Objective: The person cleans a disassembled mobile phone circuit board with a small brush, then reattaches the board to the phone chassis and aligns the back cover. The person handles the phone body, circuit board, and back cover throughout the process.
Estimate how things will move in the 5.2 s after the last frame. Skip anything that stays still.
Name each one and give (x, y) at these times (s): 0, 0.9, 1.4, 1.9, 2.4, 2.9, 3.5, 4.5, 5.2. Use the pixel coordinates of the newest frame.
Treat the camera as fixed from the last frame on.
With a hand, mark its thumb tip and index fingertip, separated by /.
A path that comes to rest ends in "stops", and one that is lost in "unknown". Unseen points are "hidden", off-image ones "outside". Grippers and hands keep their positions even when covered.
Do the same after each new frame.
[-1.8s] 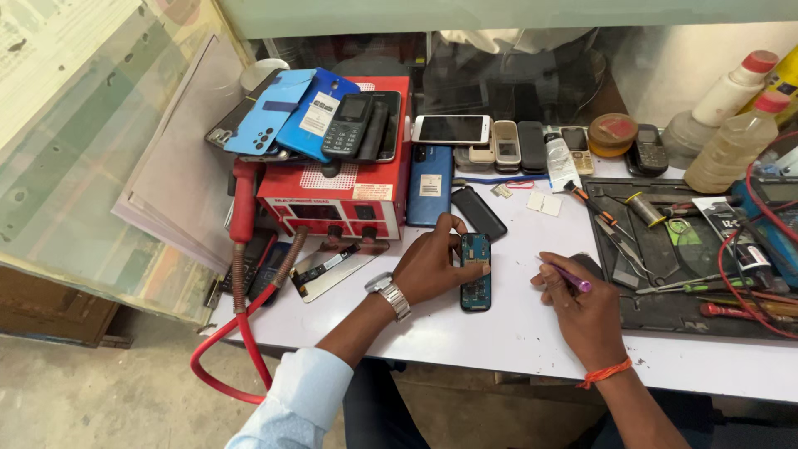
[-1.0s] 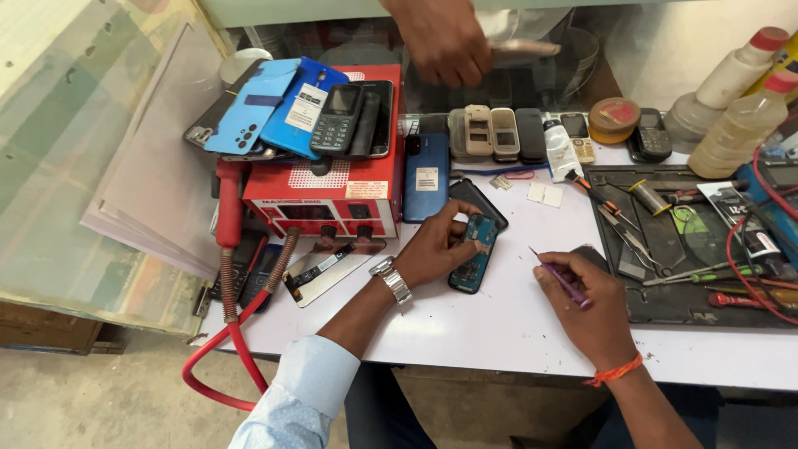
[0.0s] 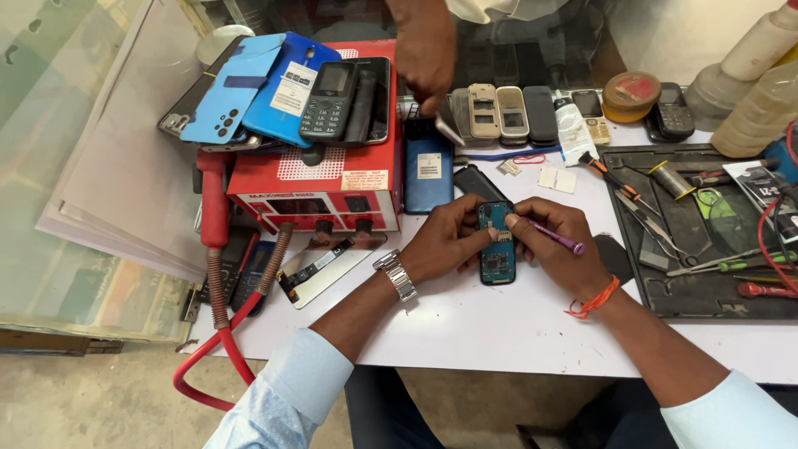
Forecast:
purple precision screwdriver: (549, 233) (550, 231) (540, 231) (518, 229) (512, 230) stops
blue long-handled brush: (509, 155) (509, 155) (509, 155) (509, 155) (509, 155) hidden hidden (652, 198) (585, 185)
left hand: (497, 234)/(493, 223) (489, 230)/(488, 222) (488, 225)/(487, 222) (482, 218)/(487, 220) (479, 217)/(485, 221) (479, 218)/(484, 222) (476, 216)/(484, 215) (484, 215)/(497, 199) (481, 214)/(495, 198)
right hand: (509, 221)/(506, 223) (508, 226)/(506, 224) (507, 224)/(504, 212) (547, 223)/(515, 193) (529, 220)/(519, 207) (644, 198)/(649, 190) (639, 172)/(653, 170) (634, 176)/(632, 148) (558, 182)/(550, 179)

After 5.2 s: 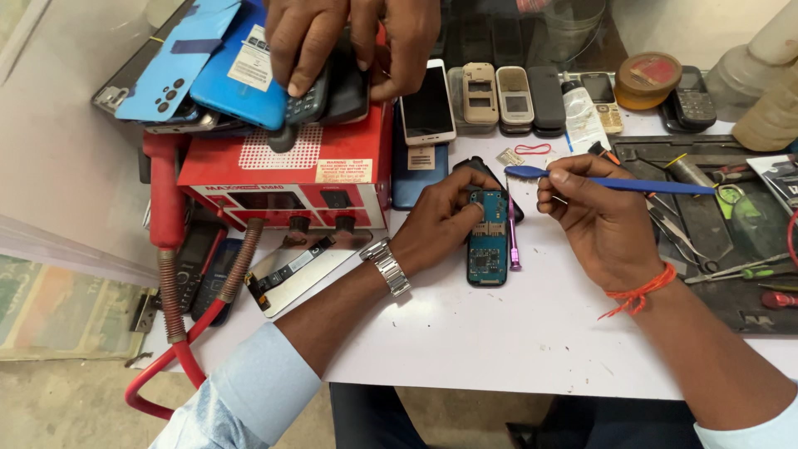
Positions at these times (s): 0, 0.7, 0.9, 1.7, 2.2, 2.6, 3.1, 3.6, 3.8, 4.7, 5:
blue long-handled brush: (611, 183) (594, 164) (587, 168) (570, 177) (574, 174) (585, 171) (584, 172) (580, 177) (588, 173) (577, 183) (579, 183)
left hand: (476, 210)/(492, 192) (478, 204)/(496, 188) (478, 205)/(494, 192) (474, 207)/(496, 195) (473, 207)/(497, 198) (472, 207)/(495, 198) (478, 197)/(497, 193) (472, 194)/(494, 190) stops
right hand: (564, 176)/(554, 172) (562, 168)/(543, 179) (551, 176)/(539, 185) (537, 185)/(524, 194) (544, 182)/(530, 192) (556, 173)/(539, 189) (553, 176)/(538, 188) (551, 180)/(534, 192) (559, 175)/(543, 182) (545, 185)/(530, 193) (550, 186)/(534, 192)

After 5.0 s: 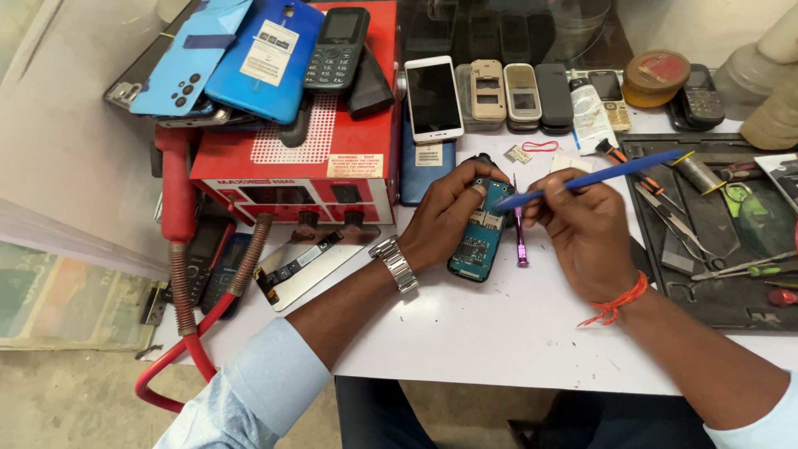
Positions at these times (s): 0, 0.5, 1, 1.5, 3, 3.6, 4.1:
blue long-handled brush: (587, 180) (611, 172) (612, 174) (599, 177) (593, 182) (575, 189) (584, 181)
left hand: (479, 191)/(502, 184) (475, 189)/(499, 179) (476, 186)/(498, 177) (476, 185)/(499, 179) (486, 190)/(505, 183) (480, 185)/(497, 169) (482, 182)/(499, 167)
right hand: (557, 183)/(541, 189) (577, 171)/(564, 179) (574, 175)/(559, 182) (562, 182)/(546, 191) (547, 193)/(533, 200) (532, 203)/(520, 206) (553, 189)/(537, 198)

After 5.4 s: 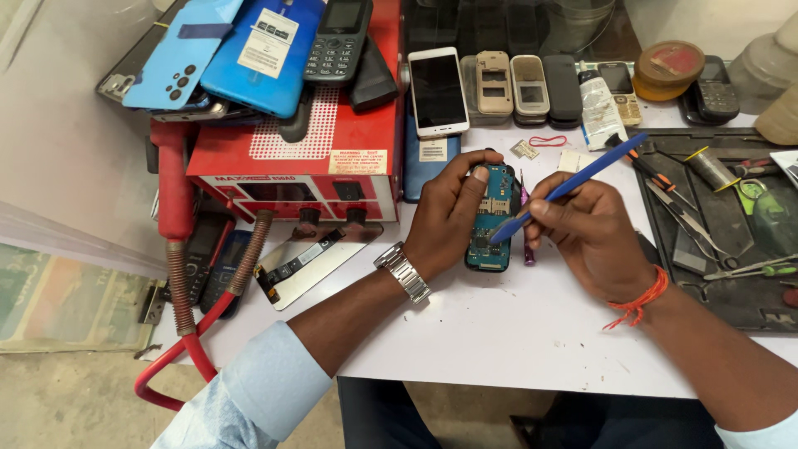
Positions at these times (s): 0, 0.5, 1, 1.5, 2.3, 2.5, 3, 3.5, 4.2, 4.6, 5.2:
blue long-handled brush: (567, 187) (565, 190) (561, 189) (564, 189) (565, 190) (556, 200) (566, 192) (564, 193) (567, 193) (562, 200) (583, 181)
right hand: (539, 204)/(532, 205) (536, 211)/(529, 209) (526, 214)/(523, 210) (527, 213)/(525, 208) (521, 217)/(520, 212) (513, 234)/(513, 227) (520, 220)/(519, 212) (517, 222)/(517, 216) (525, 222)/(524, 215) (519, 229)/(518, 222) (537, 199)/(532, 196)

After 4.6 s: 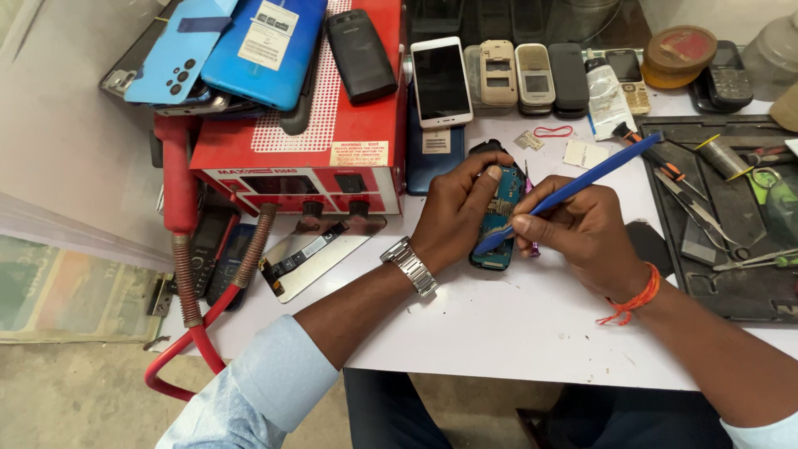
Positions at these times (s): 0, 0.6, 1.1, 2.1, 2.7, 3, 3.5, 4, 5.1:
opened keypad phone with teal circuit board: (496, 218) (496, 215) (488, 209) (488, 210) (481, 215) (484, 227) (488, 209) (496, 201) (492, 191)
blue long-handled brush: (567, 191) (589, 171) (564, 179) (663, 159) (649, 182) (615, 202) (577, 178) (560, 175) (591, 173)
left hand: (496, 171)/(509, 162) (491, 170)/(506, 160) (483, 165)/(497, 157) (480, 166)/(494, 154) (468, 175)/(483, 163) (474, 188)/(488, 176) (485, 166)/(497, 158) (509, 149)/(509, 177) (485, 139)/(498, 159)
right hand: (524, 221)/(523, 214) (542, 191)/(537, 187) (536, 194)/(523, 199) (637, 154)/(610, 171) (617, 181)/(594, 189) (588, 201)/(566, 208) (538, 195)/(533, 197) (521, 196)/(518, 181) (570, 185)/(571, 176)

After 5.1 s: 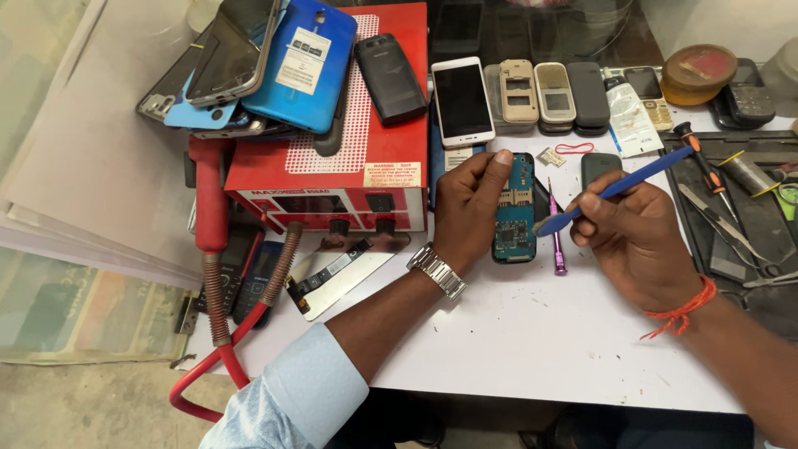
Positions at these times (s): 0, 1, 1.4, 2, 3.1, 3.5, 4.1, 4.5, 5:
opened keypad phone with teal circuit board: (514, 207) (507, 203) (490, 203) (503, 214) (524, 183) (523, 175) (529, 179) stops
blue long-handled brush: (614, 190) (598, 191) (581, 198) (575, 196) (630, 186) stops
left hand: (507, 156)/(519, 175) (491, 142)/(519, 191) (471, 138)/(556, 166) (520, 157)/(516, 166) (511, 155)/(510, 148) (524, 163)/(529, 129) (540, 175)/(543, 142) (549, 180)/(554, 176) (538, 168)/(556, 179)
right hand: (592, 201)/(593, 192) (576, 207)/(560, 190) (564, 217)/(577, 164) (566, 211)/(552, 197) (549, 234)/(559, 184) (559, 226)/(559, 188) (557, 237)/(558, 220) (556, 238)/(553, 229) (553, 231)/(567, 213)

